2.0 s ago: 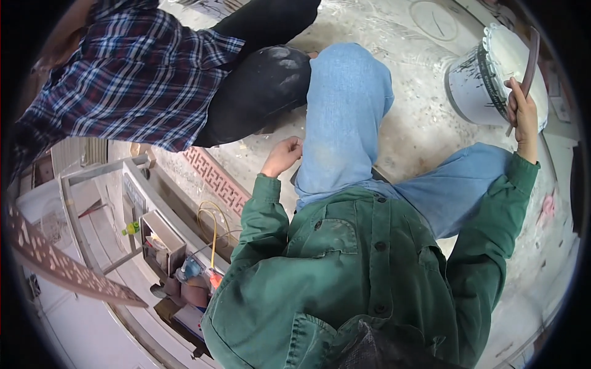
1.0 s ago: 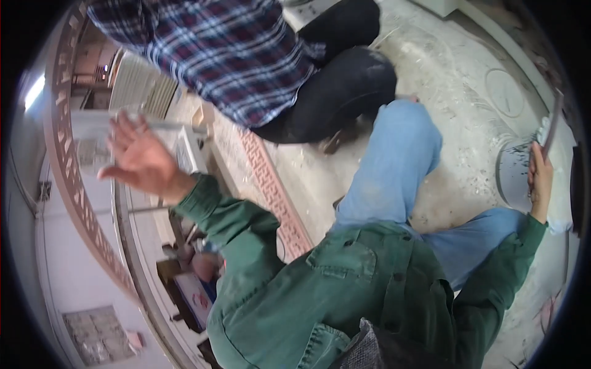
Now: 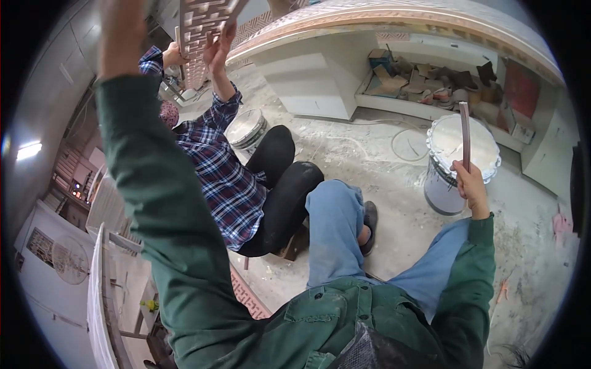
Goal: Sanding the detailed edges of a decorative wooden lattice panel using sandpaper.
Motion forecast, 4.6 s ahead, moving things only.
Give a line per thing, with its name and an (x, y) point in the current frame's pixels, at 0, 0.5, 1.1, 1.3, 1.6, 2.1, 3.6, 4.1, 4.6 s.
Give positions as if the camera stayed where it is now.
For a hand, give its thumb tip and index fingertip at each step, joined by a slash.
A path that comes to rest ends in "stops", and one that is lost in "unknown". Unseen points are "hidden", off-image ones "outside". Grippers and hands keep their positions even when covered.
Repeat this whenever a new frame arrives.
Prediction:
long wooden lattice panel: (205, 23) (360, 64) (444, 133) (449, 144) (457, 152) (452, 150) (397, 131) (390, 132) (423, 142)
sandpaper-wrapped stick: (466, 152) (512, 189) (515, 209) (517, 215) (523, 225) (519, 192) (525, 148) (516, 144) (536, 171)
right hand: (456, 162)/(454, 170) (498, 196)/(493, 201) (500, 215)/(496, 219) (504, 218)/(499, 222) (521, 230)/(512, 230) (517, 205)/(508, 209) (517, 164)/(519, 168) (521, 162)/(521, 163) (531, 180)/(529, 181)

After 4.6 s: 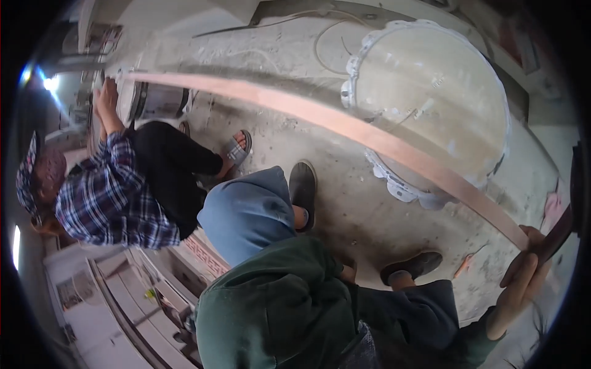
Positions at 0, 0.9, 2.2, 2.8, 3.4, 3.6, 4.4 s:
long wooden lattice panel: (309, 111) (412, 181) (365, 170) stops
sandpaper-wrapped stick: (551, 242) (548, 169) (546, 151) (534, 160) (540, 164) (539, 155) (529, 142)
left hand: (308, 260)/(303, 253) (547, 147)/(533, 148) (547, 152)/(542, 136) (532, 129)/(528, 120) (537, 128)/(533, 123) (537, 115)/(536, 114) (524, 100)/(526, 107)
right hand: (536, 257)/(534, 236) (530, 208)/(524, 196) (542, 194)/(539, 177) (536, 192)/(539, 181) (527, 195)/(537, 168) (530, 198)/(534, 165) (524, 194)/(527, 160)

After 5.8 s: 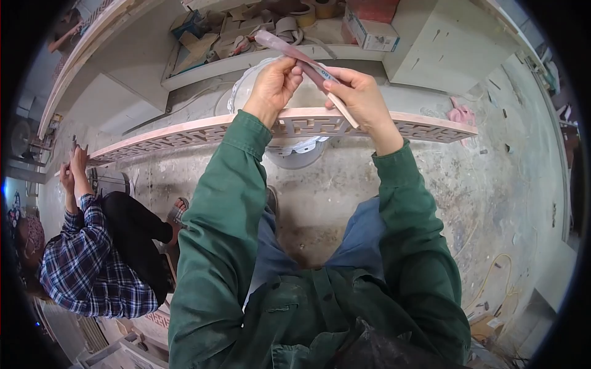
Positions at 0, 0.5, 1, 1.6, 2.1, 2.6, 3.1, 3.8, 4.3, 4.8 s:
long wooden lattice panel: (224, 128) (224, 128) (224, 128) (224, 128) (224, 128) (224, 128) (283, 122) (294, 123) (332, 123) (337, 123)
sandpaper-wrapped stick: (314, 72) (300, 67) (317, 66) (314, 59) (305, 61) (350, 73) (456, 171) (478, 157) (465, 150) (465, 144)
left hand: (290, 55)/(295, 56) (289, 50)/(295, 51) (300, 43)/(306, 48) (304, 45)/(309, 45) (295, 45)/(301, 47) (330, 58)/(337, 65) (375, 115)/(380, 93) (384, 120)/(365, 107) (417, 127)/(403, 112) (419, 125)/(405, 111)
right hand: (325, 83)/(320, 72) (324, 79)/(316, 77) (337, 73)/(324, 74) (329, 76)/(322, 68) (325, 77)/(321, 68) (353, 89)/(347, 63) (451, 175)/(451, 156) (475, 161)/(473, 142) (461, 157)/(467, 139) (460, 150)/(464, 143)

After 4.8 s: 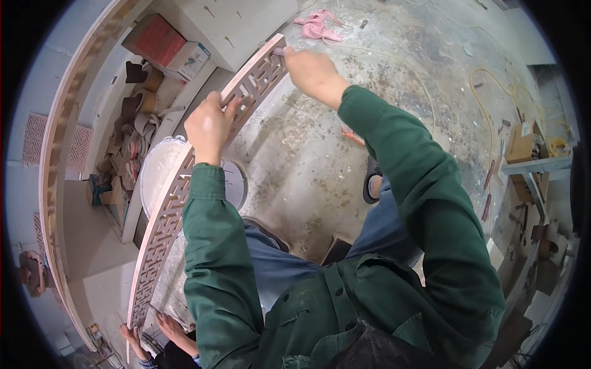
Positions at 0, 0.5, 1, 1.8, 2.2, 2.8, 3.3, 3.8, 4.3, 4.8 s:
sandpaper-wrapped stick: (295, 56) (287, 59) (288, 66) (287, 67) (285, 63) (276, 46) (277, 53) (276, 61) (294, 58) (290, 70)
right hand: (296, 66)/(294, 56) (295, 69)/(292, 58) (294, 76)/(289, 62) (291, 78)/(292, 66) (290, 74)/(291, 60) (285, 58)/(286, 53) (284, 62)/(285, 61) (278, 71)/(283, 73) (288, 65)/(294, 66) (294, 77)/(295, 76)

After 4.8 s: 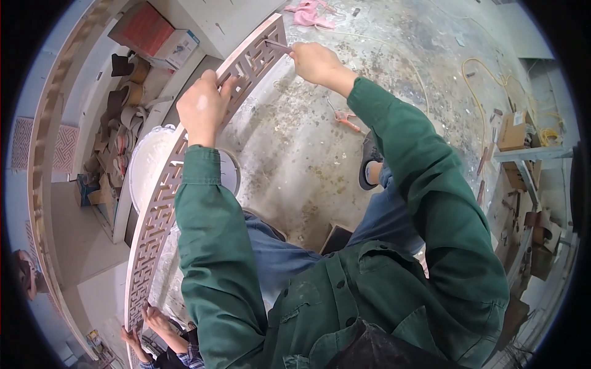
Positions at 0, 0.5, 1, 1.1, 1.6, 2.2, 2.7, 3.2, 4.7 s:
long wooden lattice panel: (170, 179) (166, 175) (170, 157) (166, 163) (161, 166) (168, 163) (166, 164) (166, 164) (164, 171)
sandpaper-wrapped stick: (291, 51) (288, 51) (265, 40) (269, 46) (274, 48) (272, 39) (258, 42) (249, 43) (272, 45)
left hand: (234, 81)/(213, 90) (234, 76)/(214, 81) (252, 63)/(236, 64) (247, 63)/(232, 63) (245, 64)/(229, 64) (250, 61)/(234, 59) (246, 60)/(232, 60) (252, 58)/(239, 59) (246, 61)/(234, 63)
right hand: (295, 58)/(295, 58) (300, 61)/(297, 60) (276, 57)/(273, 58) (280, 60)/(277, 61) (283, 60)/(281, 61) (275, 50)/(274, 51) (267, 55)/(266, 57) (261, 54)/(262, 54) (274, 53)/(273, 53)

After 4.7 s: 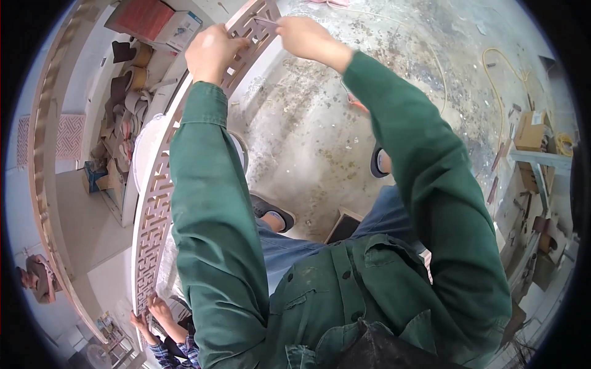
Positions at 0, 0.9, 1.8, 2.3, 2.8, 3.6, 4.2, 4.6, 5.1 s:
long wooden lattice panel: (163, 164) (164, 162) (166, 159) (161, 159) (162, 157) (164, 149) (167, 153) (168, 149) (162, 153)
sandpaper-wrapped stick: (276, 24) (269, 21) (267, 22) (265, 25) (304, 29) (276, 24) (279, 29) (279, 28) (270, 30)
left hand: (247, 42)/(234, 46) (248, 43)/(231, 44) (248, 43)/(232, 44) (246, 42)/(230, 44) (249, 42)/(228, 44) (265, 28)/(244, 31) (268, 28)/(246, 30) (268, 26)/(245, 29) (265, 30)/(243, 32)
right hand: (278, 32)/(278, 33) (279, 29)/(277, 28) (278, 30)/(278, 27) (281, 37)/(276, 37) (310, 38)/(309, 34) (282, 30)/(281, 31) (284, 35)/(282, 35) (289, 38)/(286, 39) (281, 43)/(279, 43)

